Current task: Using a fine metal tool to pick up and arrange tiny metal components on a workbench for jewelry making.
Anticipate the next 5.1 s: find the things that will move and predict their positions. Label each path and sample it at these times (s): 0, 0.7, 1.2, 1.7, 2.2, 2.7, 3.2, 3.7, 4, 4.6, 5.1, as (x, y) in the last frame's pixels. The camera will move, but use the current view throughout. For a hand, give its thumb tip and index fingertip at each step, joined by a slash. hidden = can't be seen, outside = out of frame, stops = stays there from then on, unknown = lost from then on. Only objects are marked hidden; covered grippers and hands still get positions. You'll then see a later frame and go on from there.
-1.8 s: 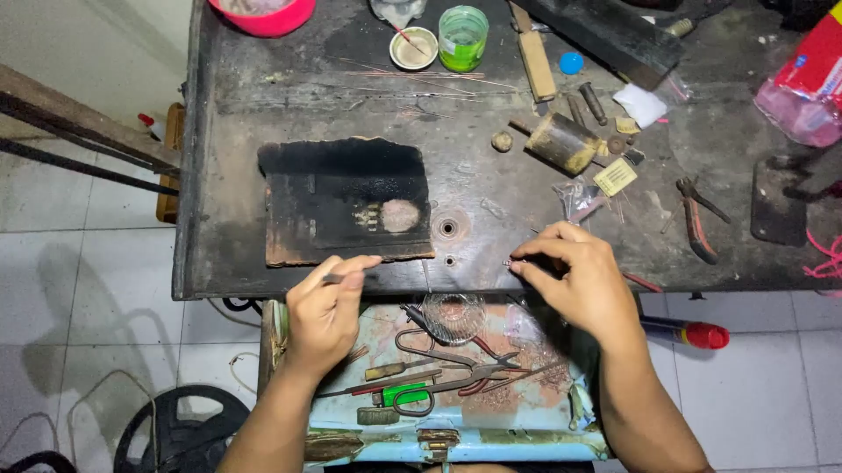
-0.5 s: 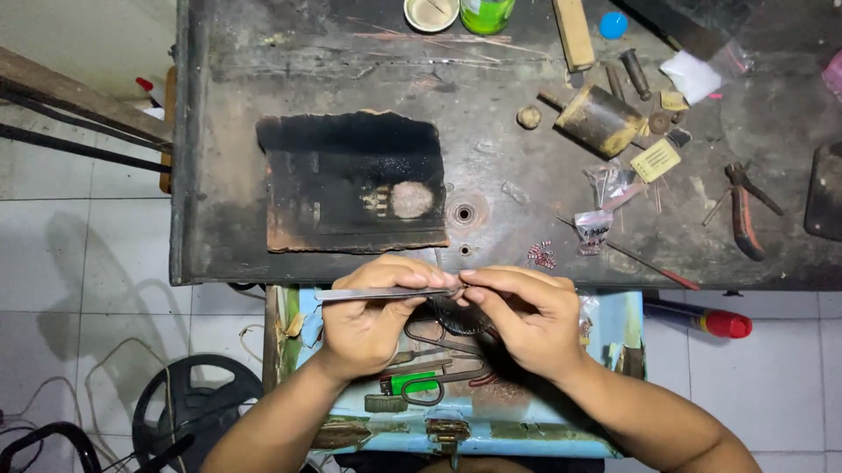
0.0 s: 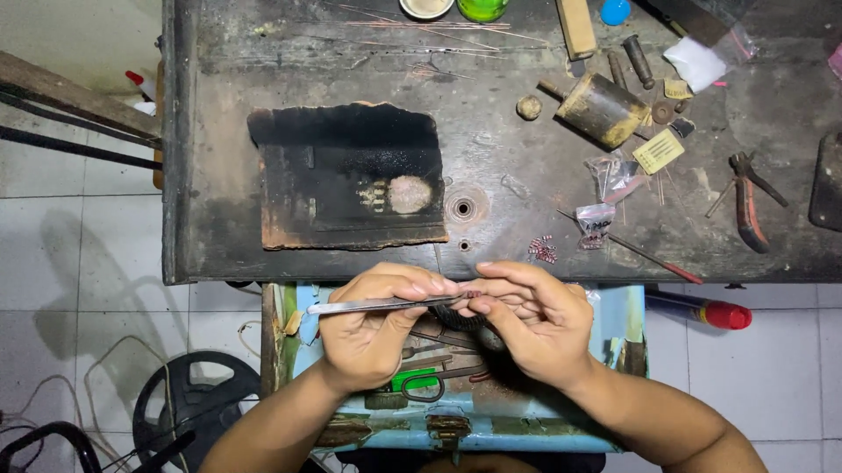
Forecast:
metal tweezers: (387, 304) (386, 301) (388, 306) (384, 313) (376, 296) (384, 317) (386, 315) (390, 309) (364, 274) (374, 210) (371, 206)
tiny copper beaded link: (471, 294) (470, 292) (474, 295) (468, 295) (469, 295) (467, 297) (466, 293) (464, 290) (448, 260) (419, 205) (420, 204)
left hand: (418, 303)/(423, 292) (419, 299)/(417, 297) (423, 305)/(421, 305) (426, 304)/(423, 307) (406, 299)/(407, 295) (417, 312)/(423, 304) (419, 309)/(426, 298) (421, 305)/(426, 292) (406, 257)/(407, 262) (389, 204)/(400, 202) (386, 207)/(395, 200)
right hand: (477, 301)/(482, 271) (480, 299)/(479, 281) (482, 299)/(481, 290) (474, 307)/(477, 272) (477, 303)/(479, 276) (473, 305)/(479, 280) (471, 303)/(476, 276) (470, 301)/(475, 276) (500, 258)/(499, 228) (538, 249)/(531, 232) (535, 254)/(530, 246)

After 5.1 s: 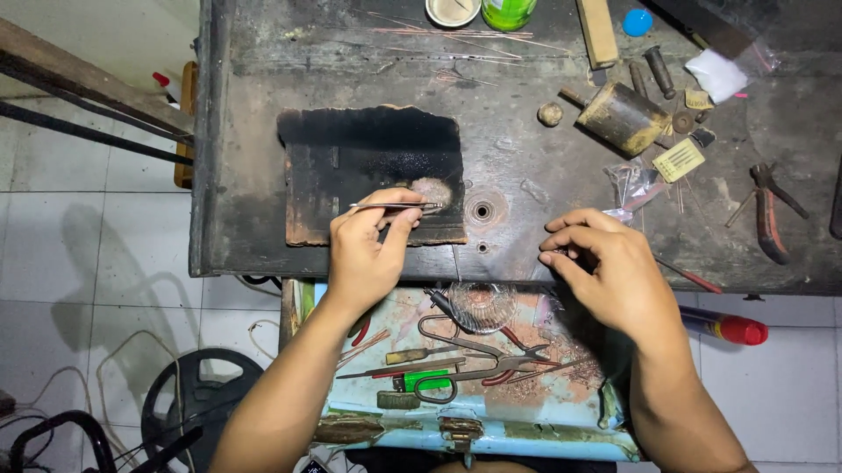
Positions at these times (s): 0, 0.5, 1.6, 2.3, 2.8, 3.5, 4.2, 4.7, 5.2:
metal tweezers: (393, 205) (363, 211) (379, 236) (382, 240) (370, 208) (380, 208) stops
tiny copper beaded link: hidden hidden (445, 233) (443, 232) (411, 201) (421, 202) stops
left hand: (407, 207)/(416, 200) (388, 207)/(395, 202) (402, 229)/(406, 233) (409, 234)/(410, 234) (386, 207)/(396, 206) (395, 209)/(404, 205) (395, 210)/(401, 202) (398, 201)/(405, 196) (397, 202)/(406, 198)
right hand: (551, 258)/(547, 250) (527, 239)/(521, 240) (450, 237)/(452, 214) (452, 239)/(455, 213) (520, 223)/(520, 207) (553, 244)/(550, 246) (496, 231)/(494, 216) (462, 244)/(455, 231) (462, 245)/(457, 228)

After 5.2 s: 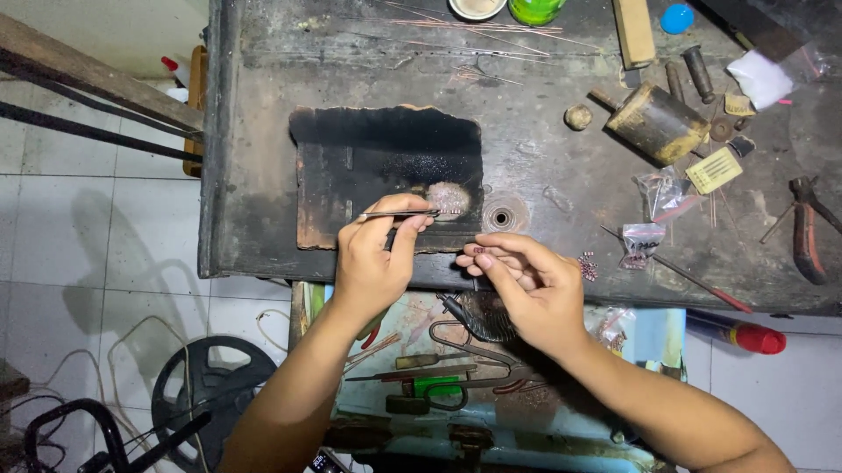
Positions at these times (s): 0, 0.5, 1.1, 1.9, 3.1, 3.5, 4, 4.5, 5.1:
metal tweezers: (399, 213) (380, 231) (410, 287) (415, 283) (382, 211) stops
tiny copper beaded link: (478, 250) (482, 256) (482, 263) (481, 262) (425, 210) stops
left hand: (415, 210)/(425, 206) (415, 227)/(424, 224) (450, 277)/(446, 280) (457, 269)/(457, 271) (400, 212)/(411, 211) stops
right hand: (481, 256)/(477, 239) (488, 262)/(489, 237) (490, 270)/(495, 248) (485, 267)/(493, 247) (580, 253)/(579, 250) (582, 263)/(581, 256) (584, 258)/(583, 264) (535, 244)/(529, 239) (489, 258)/(480, 250)

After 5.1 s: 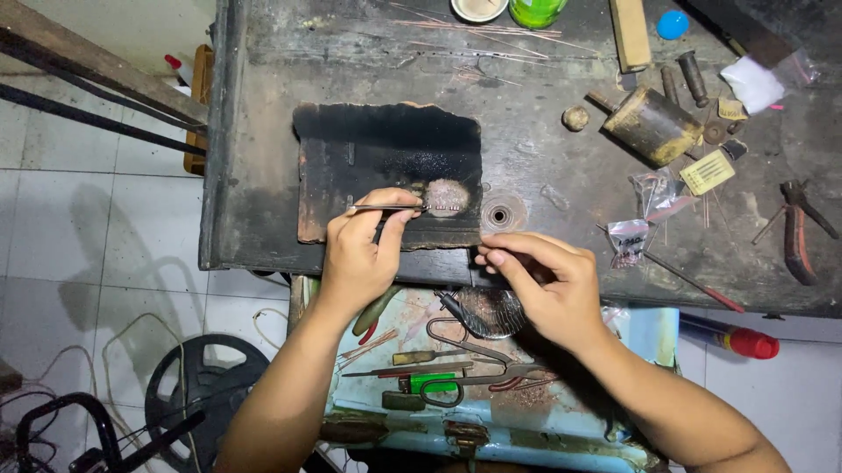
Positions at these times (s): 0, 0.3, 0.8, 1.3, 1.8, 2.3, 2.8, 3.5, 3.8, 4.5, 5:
metal tweezers: (385, 206) (386, 207) (390, 248) (414, 291) (411, 295) (414, 304) (416, 303) (363, 210) (370, 202) stops
tiny copper beaded link: hidden (493, 247) (491, 260) (494, 273) (493, 277) (494, 283) (493, 282) (415, 208) stops
left hand: (406, 205)/(416, 201) (405, 205)/(415, 201) (424, 244)/(428, 240) (456, 283)/(452, 283) (452, 286)/(449, 287) (455, 293)/(452, 293) (463, 293)/(459, 293) (385, 208)/(398, 209) (390, 205)/(400, 209) (388, 205)/(394, 205) (385, 206)/(394, 199)
right hand: (488, 252)/(480, 244) (493, 256)/(490, 237) (486, 266)/(486, 260) (502, 278)/(504, 259) (500, 285)/(506, 261) (498, 288)/(504, 268) (497, 284)/(502, 271) (559, 220)/(562, 209) (572, 235)/(566, 230) (574, 272)/(571, 273) (524, 262)/(515, 263)

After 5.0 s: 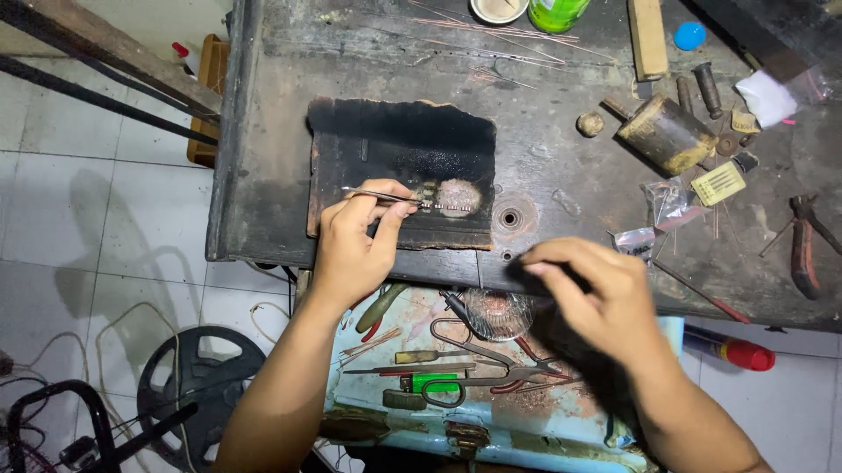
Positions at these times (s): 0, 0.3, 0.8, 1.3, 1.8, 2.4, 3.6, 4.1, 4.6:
metal tweezers: (382, 194) (379, 195) (386, 235) (428, 305) (428, 306) (434, 311) (432, 301) (425, 294) (349, 238)
tiny copper beaded link: hidden hidden (508, 270) (503, 290) (501, 293) (499, 289) (502, 287) (498, 289) hidden
left hand: (397, 203)/(407, 197) (399, 203)/(407, 195) (425, 230)/(432, 227) (469, 299)/(467, 299) (469, 300)/(468, 301) (478, 303)/(478, 298) (473, 296)/(472, 294) (463, 291)/(462, 292) (384, 232)/(382, 226)
right hand: (534, 265)/(525, 265) (498, 263)/(487, 262) (507, 274)/(507, 258) (510, 297)/(518, 272) (509, 293)/(519, 274) (510, 289)/(523, 270) (512, 295)/(523, 268) (514, 290)/(524, 268) (448, 333)/(438, 329)

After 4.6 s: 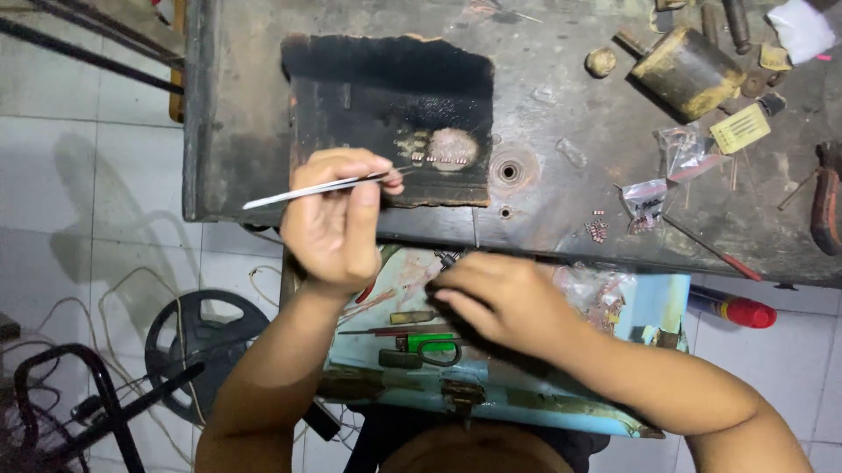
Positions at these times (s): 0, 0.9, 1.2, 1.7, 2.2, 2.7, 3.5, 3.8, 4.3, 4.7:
metal tweezers: (329, 187) (366, 214) (412, 276) (421, 283) (423, 284) (428, 278) (354, 140) (353, 140) (332, 127) (327, 141)
tiny copper beaded link: hidden hidden (510, 245) (506, 267) (503, 260) (505, 251) (403, 150) stops
left hand: (367, 180)/(366, 174) (407, 204)/(411, 205) (448, 267)/(454, 259) (459, 276)/(464, 269) (461, 274)/(472, 266) (471, 263)/(475, 258) (374, 151)/(380, 164) (374, 151)/(376, 164) (365, 143)/(369, 133) (363, 142)/(364, 132)
right hand: (442, 291)/(432, 287) (494, 245)/(486, 239) (522, 252)/(517, 232) (528, 259)/(520, 234) (514, 263)/(522, 231) (511, 258)/(523, 228) (617, 167)/(624, 153) (649, 156)/(655, 147) (613, 205)/(616, 203) (594, 237)/(596, 225)

